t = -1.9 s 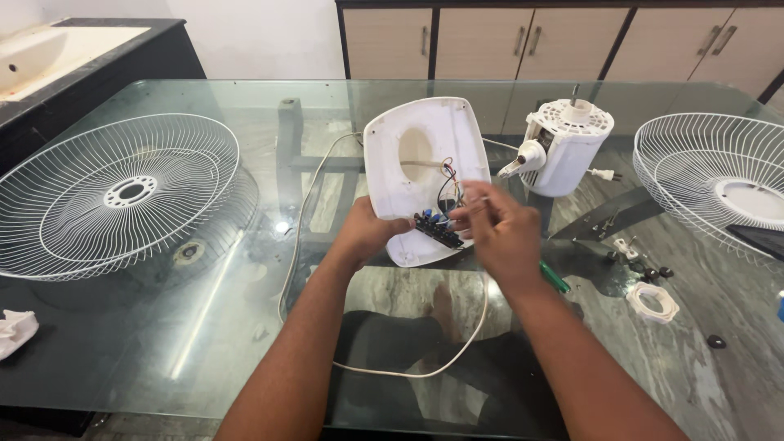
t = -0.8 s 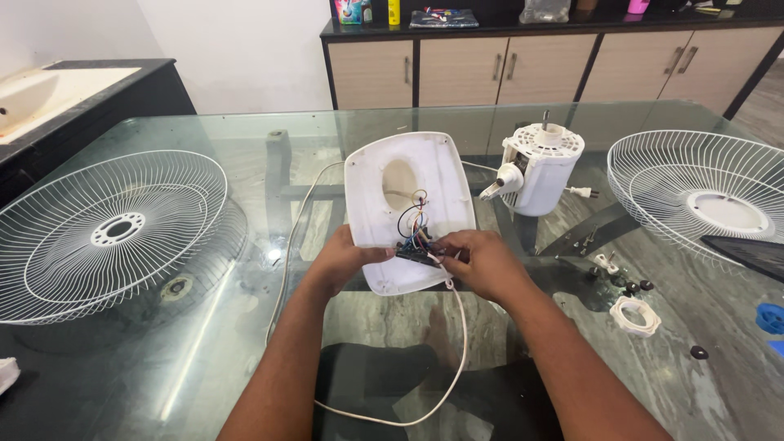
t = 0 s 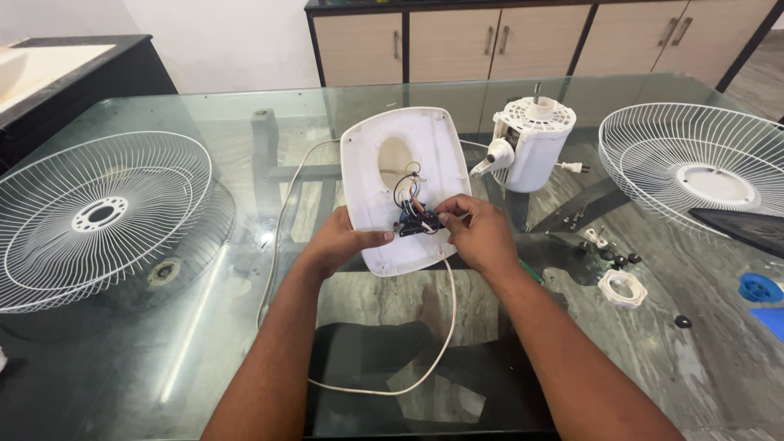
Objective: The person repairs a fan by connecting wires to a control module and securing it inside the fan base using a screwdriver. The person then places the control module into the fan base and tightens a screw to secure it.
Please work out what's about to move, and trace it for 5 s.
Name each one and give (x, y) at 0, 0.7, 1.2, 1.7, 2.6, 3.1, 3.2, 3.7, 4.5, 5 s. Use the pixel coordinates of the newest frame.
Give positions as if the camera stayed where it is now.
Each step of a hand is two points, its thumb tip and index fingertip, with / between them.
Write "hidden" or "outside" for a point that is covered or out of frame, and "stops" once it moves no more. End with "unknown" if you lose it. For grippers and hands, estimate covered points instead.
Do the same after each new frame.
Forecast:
white plastic fan base: (404, 190) (405, 191) (407, 191) (407, 192) (406, 190) (403, 192) (404, 193) (410, 194) (412, 200) (417, 200)
black switch module with blue buttons: (418, 224) (419, 224) (418, 224) (413, 230) (414, 226) (434, 275) stops
small black capacitor: (410, 208) (410, 208) (410, 208) (410, 208) (410, 208) (410, 208) (410, 208) (417, 239) (434, 199) (436, 195)
left hand: (386, 242)/(389, 221) (390, 239)/(391, 220) (387, 241)/(392, 221) (384, 240)/(393, 219) (387, 236)/(393, 220) (379, 223)/(381, 208) (380, 224)/(383, 208) (387, 228)/(391, 210) (389, 230)/(393, 215) (394, 232)/(399, 218)
right hand: (443, 219)/(440, 214) (444, 216)/(451, 204) (442, 217)/(445, 216) (441, 221)/(444, 220) (437, 221)/(441, 218) (441, 250)/(460, 266) (434, 245)/(453, 252) (417, 259)/(426, 225) (430, 218)/(439, 191) (430, 211)/(441, 189)

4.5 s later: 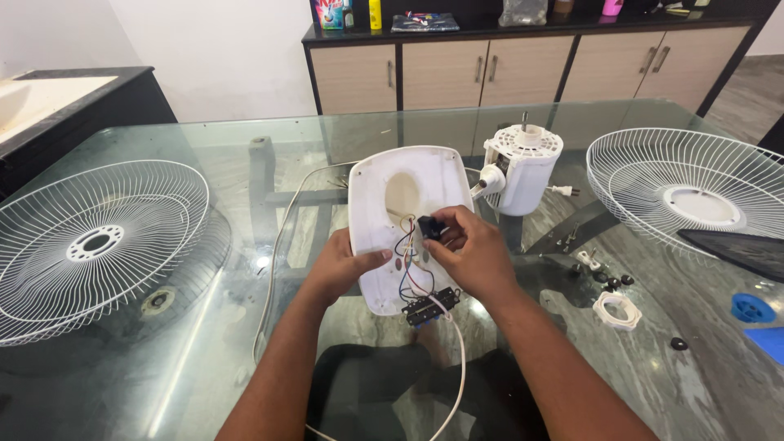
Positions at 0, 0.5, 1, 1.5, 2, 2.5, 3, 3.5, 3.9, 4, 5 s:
white plastic fan base: (408, 227) (413, 227) (412, 228) (412, 227) (411, 228) (411, 226) (412, 226) (417, 225) (418, 227) (419, 226) (423, 237)
small black capacitor: (430, 227) (431, 223) (431, 220) (441, 221) (452, 226) (455, 224) (451, 227) (447, 236) (445, 246) (445, 246) (431, 230)
left hand: (386, 257)/(390, 242) (391, 259)/(396, 244) (394, 264)/(399, 246) (389, 250)/(381, 215) (379, 222)/(368, 202) (371, 216)/(373, 221) (372, 217)/(374, 223) (383, 221)/(383, 226) (385, 222)/(383, 230) stops
right hand: (426, 244)/(434, 218) (426, 238)/(436, 216) (427, 234)/(438, 216) (429, 227)/(438, 218) (429, 221)/(450, 219) (449, 243)/(443, 204) (447, 239)/(447, 217) (438, 254)/(443, 229) (434, 235)/(436, 231) (437, 234)/(437, 231) (432, 251)/(431, 200)

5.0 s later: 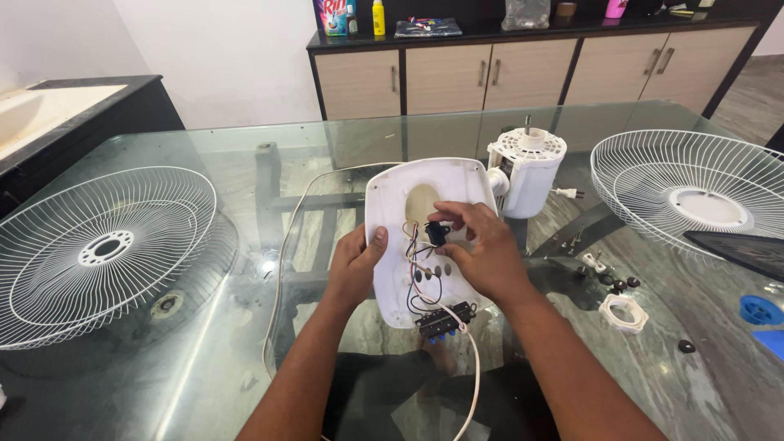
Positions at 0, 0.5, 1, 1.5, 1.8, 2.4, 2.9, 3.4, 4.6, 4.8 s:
small black capacitor: (436, 233) (439, 228) (433, 233) (427, 232) (423, 235) (420, 237) (418, 235) (422, 238) stops
left hand: (385, 225)/(390, 239) (437, 251)/(433, 205) (424, 256)/(421, 216) (431, 253)/(418, 217) (429, 254)/(418, 219) (426, 254)/(418, 222) (425, 251)/(412, 222) (431, 255)/(419, 222) (432, 260)/(419, 219) (433, 262)/(421, 221)
right hand: (438, 254)/(436, 203) (441, 243)/(439, 199) (436, 248)/(439, 208) (439, 245)/(438, 212) (447, 239)/(448, 205) (609, 212)/(609, 207) (602, 212)/(607, 208) (564, 244)/(563, 239) (451, 237)/(448, 223) (441, 239)/(434, 226)

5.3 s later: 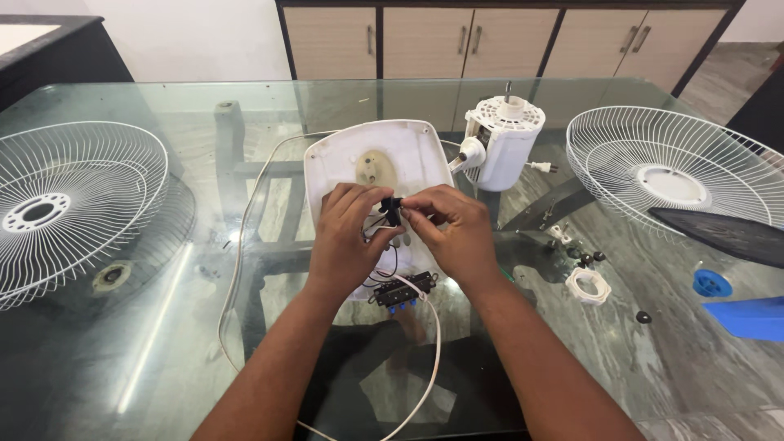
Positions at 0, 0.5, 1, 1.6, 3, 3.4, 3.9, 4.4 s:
left hand: (402, 233)/(387, 193) (399, 235)/(391, 199) (396, 236)/(393, 205) (391, 232)/(395, 203) (385, 230)/(394, 189) (393, 228)/(389, 180) (396, 228)/(387, 179) (388, 225)/(392, 189)
right hand: (409, 213)/(406, 201) (406, 212)/(406, 197) (406, 215)/(419, 208) (405, 218)/(453, 150) (404, 211)/(438, 173) (404, 211)/(417, 189) (405, 210)/(410, 196) (406, 210)/(410, 195)

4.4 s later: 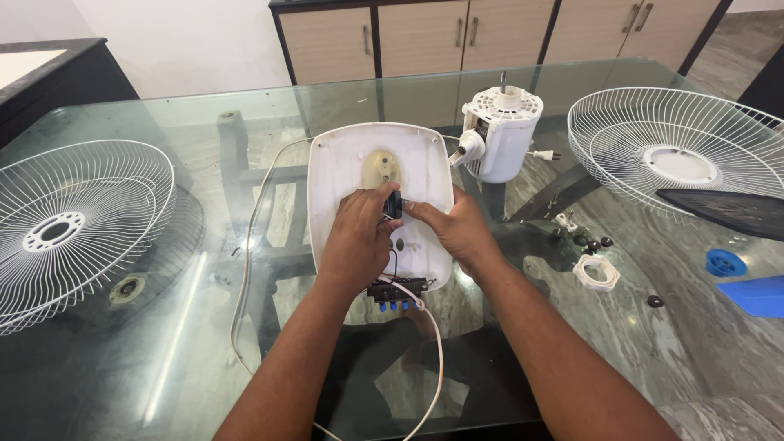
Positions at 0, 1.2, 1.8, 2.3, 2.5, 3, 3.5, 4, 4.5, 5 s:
white plastic fan base: (381, 208) (372, 204) (362, 200) (359, 200) (362, 197) (357, 194) (361, 201) (388, 196) (439, 234) (440, 228)
small black capacitor: (393, 205) (381, 200) (370, 198) (366, 195) (366, 194) (355, 190) (366, 190) (403, 169) (468, 201) (467, 197)
green screwdriver: hidden (509, 203) (406, 160) (426, 167) (431, 165) (489, 160) (435, 199) (477, 236) (537, 309) (526, 314)
left hand: (393, 223)/(394, 187) (384, 219)/(380, 181) (375, 214)/(367, 172) (369, 211)/(359, 177) (369, 210)/(359, 175) (361, 205)/(351, 172) (365, 203)/(361, 167) (391, 176)/(414, 142) (443, 194)/(498, 185) (449, 198)/(504, 182)
right hand: (410, 207)/(413, 191) (511, 213)/(520, 201) (397, 166)/(406, 147) (420, 170)/(427, 155) (425, 167)/(432, 153) (465, 156)/(464, 153) (418, 210)/(429, 191) (436, 240)/(437, 249) (483, 284)/(474, 267) (491, 270)/(442, 280)

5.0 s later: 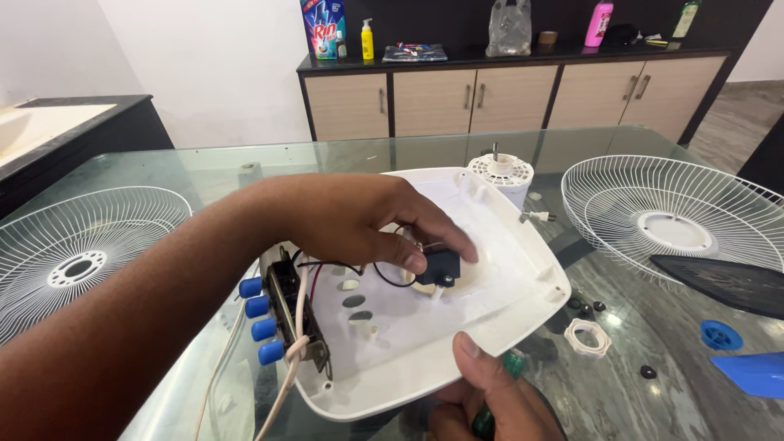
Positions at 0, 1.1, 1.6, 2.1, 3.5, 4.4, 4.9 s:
white plastic fan base: (416, 294) (397, 291) (392, 300) (391, 302) (430, 330) (448, 341) (443, 338)
small black capacitor: (439, 267) hidden (403, 287) (400, 294) hidden (455, 329) (449, 328)
green screwdriver: (502, 382) (467, 390) (462, 395) (469, 390) (532, 395) (726, 312) (619, 253)
left hand: (421, 268)/(473, 255) (391, 297)/(395, 305) (393, 302)/(411, 297) (393, 317)/(415, 303) (440, 318)/(443, 319) (441, 341)/(417, 342) (435, 342)/(438, 340)
right hand: (466, 336)/(423, 342) (422, 346)/(423, 342) (423, 354)/(414, 349) (432, 351)/(417, 347) (466, 359)/(436, 364) outside/(721, 262) (616, 268)/(573, 179)

